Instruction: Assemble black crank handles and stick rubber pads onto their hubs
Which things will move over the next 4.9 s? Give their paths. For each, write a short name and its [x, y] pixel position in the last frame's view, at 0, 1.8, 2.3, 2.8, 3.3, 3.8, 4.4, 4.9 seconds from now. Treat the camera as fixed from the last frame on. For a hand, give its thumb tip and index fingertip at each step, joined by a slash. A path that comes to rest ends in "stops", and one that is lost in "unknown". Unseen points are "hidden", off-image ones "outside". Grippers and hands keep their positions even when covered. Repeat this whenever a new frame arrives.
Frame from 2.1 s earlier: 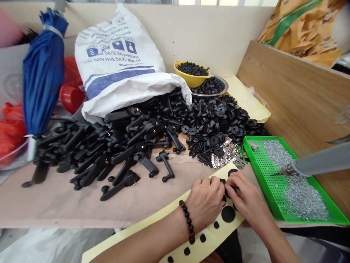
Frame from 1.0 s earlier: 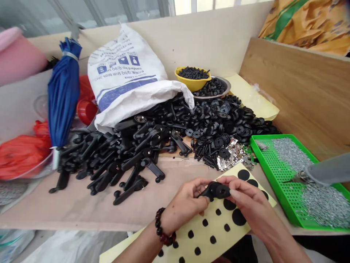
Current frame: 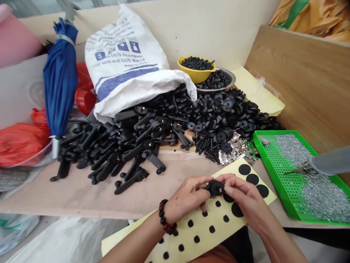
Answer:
yellow pad backing sheet: [192, 222] [186, 225] [179, 223] [183, 216] [184, 215] [198, 222] stops
black crank handle: [208, 188] [100, 234] hidden hidden hidden hidden hidden hidden
black crank handle: [155, 161] [155, 161] [155, 161] [155, 161] [155, 161] [157, 160] [160, 159] [197, 183]
black round rubber pad: [217, 188] [111, 229] hidden hidden hidden hidden hidden hidden
black round rubber pad: hidden [241, 186] [241, 186] [241, 185] [240, 186] [241, 196] [227, 196] [223, 189]
left hand: [215, 194]/[223, 183] [111, 224]/[116, 221] [207, 220]/[216, 212] [241, 203]/[238, 189] [241, 204]/[237, 190] [175, 166]/[173, 161] [167, 160]/[159, 157] [199, 188]/[200, 170]
right hand: [225, 187]/[228, 194] [250, 197]/[245, 193] [244, 191]/[240, 184] [245, 185]/[242, 185] [245, 186]/[246, 191] [250, 199]/[248, 198] [235, 198]/[234, 202] [231, 188]/[234, 197]

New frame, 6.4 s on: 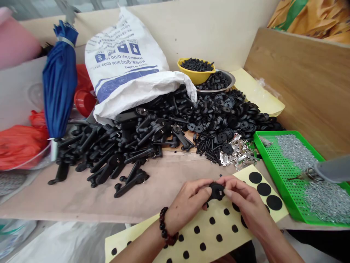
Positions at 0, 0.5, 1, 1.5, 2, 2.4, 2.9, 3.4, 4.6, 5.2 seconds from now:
yellow pad backing sheet: [201, 228] [201, 228] [201, 228] [201, 228] [189, 225] [180, 223] [181, 220] [189, 223] stops
black crank handle: [208, 191] [207, 191] [204, 193] [189, 213] hidden hidden hidden hidden hidden hidden
black crank handle: [131, 185] [131, 185] [131, 185] [131, 185] [131, 185] [131, 185] [131, 185] [131, 185] [206, 189] [206, 191]
black round rubber pad: [217, 191] [217, 191] [213, 190] [200, 198] hidden hidden hidden hidden hidden hidden
black round rubber pad: hidden hidden hidden hidden [245, 202] [240, 195] [240, 197] [242, 207] [216, 191] [216, 192]
left hand: [212, 188]/[221, 184] [215, 191]/[218, 187] [211, 194]/[213, 185] [195, 196]/[199, 190] unknown
right hand: [225, 189]/[228, 197] [224, 189]/[226, 196] [221, 188]/[223, 192] [222, 200]/[212, 195] [245, 205]/[240, 198] [243, 197]/[240, 192] [246, 196]/[244, 200] [249, 210]/[249, 213] [224, 189]/[229, 196] [222, 190]/[227, 198]

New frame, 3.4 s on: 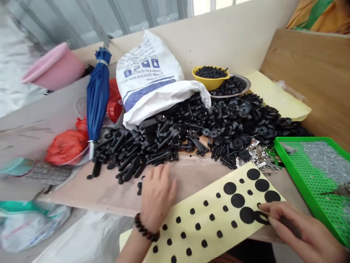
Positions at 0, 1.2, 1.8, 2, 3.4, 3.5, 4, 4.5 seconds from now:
yellow pad backing sheet: [203, 221] [203, 221] [203, 221] [203, 221] [203, 221] [203, 221] [197, 228] [195, 231]
black crank handle: [142, 187] [222, 194] [223, 196] [223, 197] [215, 203] [212, 209] hidden hidden
black round rubber pad: [261, 217] [233, 197] [233, 198] [232, 198] [224, 202] [218, 208] hidden hidden
black round rubber pad: [272, 197] [272, 197] [272, 197] [272, 197] [272, 197] [272, 197] [272, 197] [264, 202]
left hand: [176, 179]/[174, 168] [218, 202]/[231, 190] [224, 205]/[234, 192] [224, 204]/[234, 194] [226, 204]/[227, 198] [222, 207]/[223, 204] [155, 231]/[160, 221] [258, 235]/[252, 208]
right hand: [270, 221]/[271, 224] [241, 195]/[247, 204] [239, 196]/[245, 205] [239, 197]/[244, 205] [231, 198]/[226, 202] [223, 207]/[215, 206] [271, 196]/[268, 189] [265, 203]/[259, 194]

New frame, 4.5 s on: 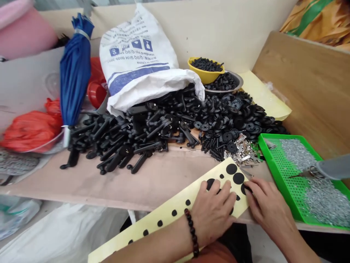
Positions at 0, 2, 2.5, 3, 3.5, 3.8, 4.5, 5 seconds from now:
yellow pad backing sheet: [180, 219] [173, 223] [175, 203] [195, 183] [192, 185] stops
black crank handle: [139, 162] [139, 162] [139, 162] [139, 162] [141, 157] [147, 160] [196, 184] [194, 186]
black round rubber pad: [246, 188] hidden [255, 204] [205, 206] [184, 204] [192, 198] [206, 184] [204, 186]
left hand: [238, 218]/[235, 196] [126, 204]/[122, 216] [133, 189]/[130, 200] [154, 166]/[157, 168] [139, 160]/[139, 165] [145, 158]/[151, 156] [199, 189]/[203, 177] [193, 194]/[204, 180]

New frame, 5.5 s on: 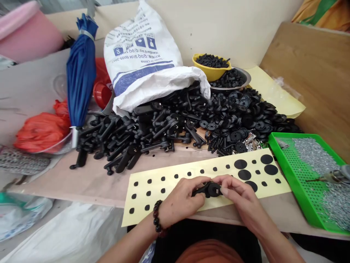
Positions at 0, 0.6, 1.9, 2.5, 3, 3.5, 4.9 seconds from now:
yellow pad backing sheet: [203, 188] [203, 188] [203, 188] [203, 188] [189, 191] [181, 185] [188, 203]
black round rubber pad: [271, 169] [271, 169] [271, 169] [271, 169] [271, 169] [271, 169] [262, 185]
left hand: [200, 197]/[215, 182] [200, 196]/[216, 186] [213, 194]/[217, 196] unknown
right hand: [221, 188]/[224, 194] [221, 188]/[225, 195] [231, 189]/[222, 191] [238, 196]/[229, 189] [247, 188]/[242, 187] [258, 177]/[255, 175] [256, 189]/[253, 191]

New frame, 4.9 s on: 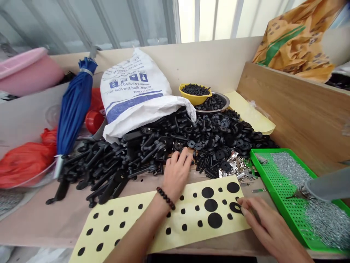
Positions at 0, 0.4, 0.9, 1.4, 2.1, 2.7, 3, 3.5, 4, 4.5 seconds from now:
black crank handle: [183, 152] [188, 159] [209, 190] [208, 186] [217, 209] [216, 209] [215, 210] [215, 210] [214, 211] [212, 212]
black round rubber pad: [236, 207] [236, 205] [230, 206] [236, 207] [229, 212] [225, 211] [225, 211] stops
left hand: [183, 165]/[192, 158] [181, 162]/[190, 157] [204, 199]/[206, 188] [208, 191]/[212, 186] [218, 214]/[223, 202] [217, 216]/[225, 204] [215, 214]/[223, 203] [221, 213]/[222, 203] [225, 212]/[222, 209] [224, 213]/[223, 206]
right hand: [244, 210]/[242, 212] [245, 211]/[243, 214] [236, 206]/[237, 213] [240, 205]/[241, 212] [235, 209]/[239, 218] [233, 209]/[236, 218] [231, 209]/[235, 217] [231, 210]/[235, 219] [229, 211]/[232, 221] [228, 208]/[218, 197]

